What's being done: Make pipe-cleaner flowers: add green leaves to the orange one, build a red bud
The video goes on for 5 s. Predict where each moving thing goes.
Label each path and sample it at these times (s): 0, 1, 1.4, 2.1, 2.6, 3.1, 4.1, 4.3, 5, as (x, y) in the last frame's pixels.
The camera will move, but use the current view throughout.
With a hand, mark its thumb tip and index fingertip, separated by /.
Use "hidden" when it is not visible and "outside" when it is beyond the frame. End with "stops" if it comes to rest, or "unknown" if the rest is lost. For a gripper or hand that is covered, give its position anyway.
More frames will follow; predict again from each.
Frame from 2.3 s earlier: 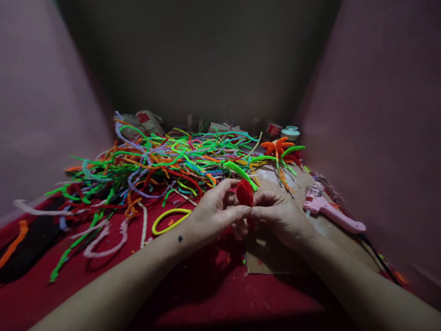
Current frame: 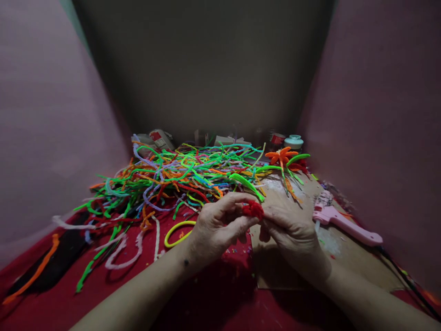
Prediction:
red pipe-cleaner bud: (253, 211) (259, 218) (262, 218) (261, 217) (255, 220) (248, 215) (252, 222) (253, 218) (271, 210)
left hand: (259, 220)/(257, 205) (261, 229)/(261, 210) (261, 234)/(262, 215) (254, 229)/(261, 224) (258, 234)/(255, 221) (254, 229)/(245, 210) (255, 238)/(249, 219) (256, 237)/(250, 211) (260, 232)/(248, 187)
right hand: (261, 221)/(247, 217) (256, 228)/(249, 230) (256, 233)/(255, 241) (253, 232)/(254, 240) (251, 237)/(251, 245) (255, 229)/(252, 254) (254, 239)/(251, 247) (254, 235)/(250, 243) (270, 230)/(263, 235)

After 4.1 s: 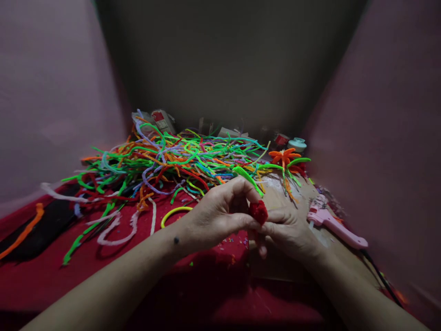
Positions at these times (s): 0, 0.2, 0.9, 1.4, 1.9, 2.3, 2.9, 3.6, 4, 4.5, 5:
red pipe-cleaner bud: (258, 212) (259, 209) (276, 204) (265, 204) (258, 209) (262, 172) (251, 191) (254, 194) (258, 185) (266, 174) (274, 173)
thin green wire stem: hidden hidden hidden hidden hidden hidden hidden hidden (232, 223) (257, 222) (255, 233)
left hand: (263, 228)/(259, 209) (263, 226)/(259, 201) (268, 222)/(260, 178) (265, 220)/(264, 211) (265, 221)/(265, 208) (203, 157)/(190, 173) (192, 197)/(192, 201) (181, 202)/(173, 211) (227, 234)/(226, 243) (246, 235)/(253, 237) (255, 239)/(259, 241)
right hand: (257, 229)/(252, 237) (257, 226)/(251, 233) (274, 222)/(265, 227) (261, 219)/(264, 234) (256, 226)/(249, 231) (259, 189)/(253, 198) (247, 204)/(251, 218) (248, 208)/(251, 220) (256, 197)/(252, 202) (263, 184)/(265, 184) (269, 186)/(270, 188)

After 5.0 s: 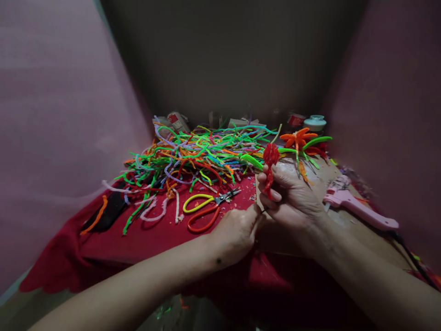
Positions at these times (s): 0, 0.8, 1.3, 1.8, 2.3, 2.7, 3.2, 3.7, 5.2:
red pipe-cleaner bud: (271, 155) (261, 157) (273, 155) (268, 158) (265, 162) (262, 163) (261, 167) (258, 168) (249, 178)
thin green wire stem: (262, 213) (255, 207) (254, 193) (252, 198) (249, 199) (244, 201) (243, 227) (241, 224) (265, 237)
left hand: (261, 218)/(266, 221) (260, 215)/(264, 218) (255, 200)/(257, 210) (254, 200)/(250, 216) (252, 199)/(253, 213) (244, 205)/(249, 207) (258, 205)/(254, 220) (258, 210)/(253, 223) (256, 193)/(255, 195)
right hand: (267, 168)/(268, 170) (258, 168)/(259, 169) (269, 166)/(268, 166) (265, 172)/(264, 171) (262, 174)/(260, 174) (259, 175)/(257, 176) (258, 178)/(254, 179) (255, 180)/(254, 182) (248, 195)/(253, 194)

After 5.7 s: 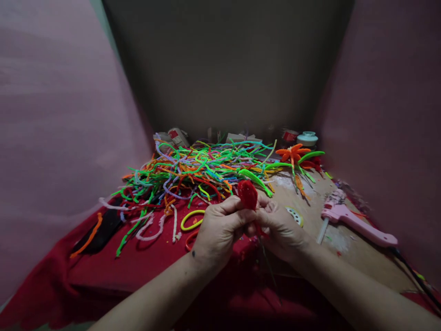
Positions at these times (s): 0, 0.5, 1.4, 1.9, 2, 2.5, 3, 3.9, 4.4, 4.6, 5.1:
red pipe-cleaner bud: (247, 195) (248, 194) (237, 171) (236, 166) (236, 172) (225, 170) (225, 171) (228, 173) (231, 174) (230, 175) (233, 178)
thin green wire stem: (266, 259) (251, 243) (247, 231) (222, 221) (222, 228) (230, 225) (230, 226) (230, 230) (235, 229) (234, 231) (231, 236)
small yellow and white thread spool: (294, 217) (294, 217) (294, 217) (286, 212) (286, 214) (255, 195) (254, 198) (264, 194) (260, 201) (262, 202) (263, 203)
left hand: (259, 210)/(261, 211) (255, 207)/(255, 217) (245, 186)/(244, 192) (243, 181)/(239, 190) (244, 185)/(239, 192) (233, 181)/(240, 182) (233, 182)/(236, 186) (236, 184)/(241, 189) (239, 187)/(243, 186) (238, 187)/(242, 187) (240, 189)/(240, 193)
right hand: (251, 213)/(253, 210) (245, 219)/(248, 215) (245, 204)/(239, 201) (283, 221)/(272, 202) (283, 216)/(273, 195) (250, 194)/(253, 173) (251, 202)/(251, 179) (263, 196)/(259, 188) (257, 203)/(251, 184) (258, 203)/(250, 188) (252, 201)/(251, 203)

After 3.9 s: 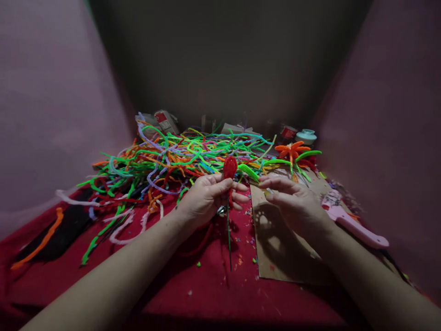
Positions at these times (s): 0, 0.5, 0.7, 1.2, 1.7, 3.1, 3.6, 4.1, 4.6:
red pipe-cleaner bud: (229, 168) (233, 170) (232, 171) (235, 174) (233, 169) (235, 172) (229, 165) (245, 184) (255, 187)
thin green wire stem: (229, 234) (236, 234) (235, 236) (231, 242) (231, 234) (238, 243) (234, 236) (237, 244) (228, 244)
small yellow and white thread spool: (270, 194) (265, 202) (267, 204) (269, 205) (271, 207) (265, 215) (268, 214) (266, 215) (263, 219)
left hand: (238, 182)/(243, 187) (242, 185)/(246, 184) (241, 185)/(245, 185) (243, 188)/(242, 192) (243, 186)/(250, 187) (243, 183)/(247, 189) (235, 176)/(238, 182) (253, 197)/(253, 210) (256, 198)/(250, 208)
right hand: (266, 196)/(263, 187) (260, 204)/(254, 182) (260, 203)/(252, 186) (255, 201)/(253, 203) (267, 187)/(259, 196) (258, 195)/(251, 205) (255, 204)/(254, 208) (258, 198)/(259, 203) (255, 200)/(256, 209)

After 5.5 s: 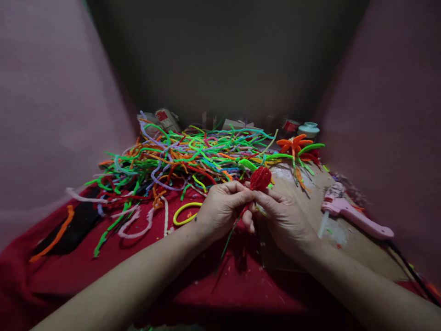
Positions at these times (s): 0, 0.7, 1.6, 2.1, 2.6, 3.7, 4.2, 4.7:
red pipe-cleaner bud: (260, 179) (266, 178) (266, 175) (263, 175) (264, 174) (268, 172) (255, 194) (244, 204)
left hand: (256, 191)/(251, 201) (261, 197)/(254, 182) (253, 196)/(257, 186) (252, 196)/(258, 187) (256, 192)/(256, 186) (260, 195)/(247, 197) (261, 192)/(262, 183) (245, 200)/(242, 194)
right hand: (253, 191)/(247, 200) (257, 188)/(257, 189) (258, 188)/(255, 192) (256, 188)/(254, 185) (256, 187)/(254, 192) (260, 184)/(250, 183) (251, 219)/(243, 220) (243, 228)/(239, 232)

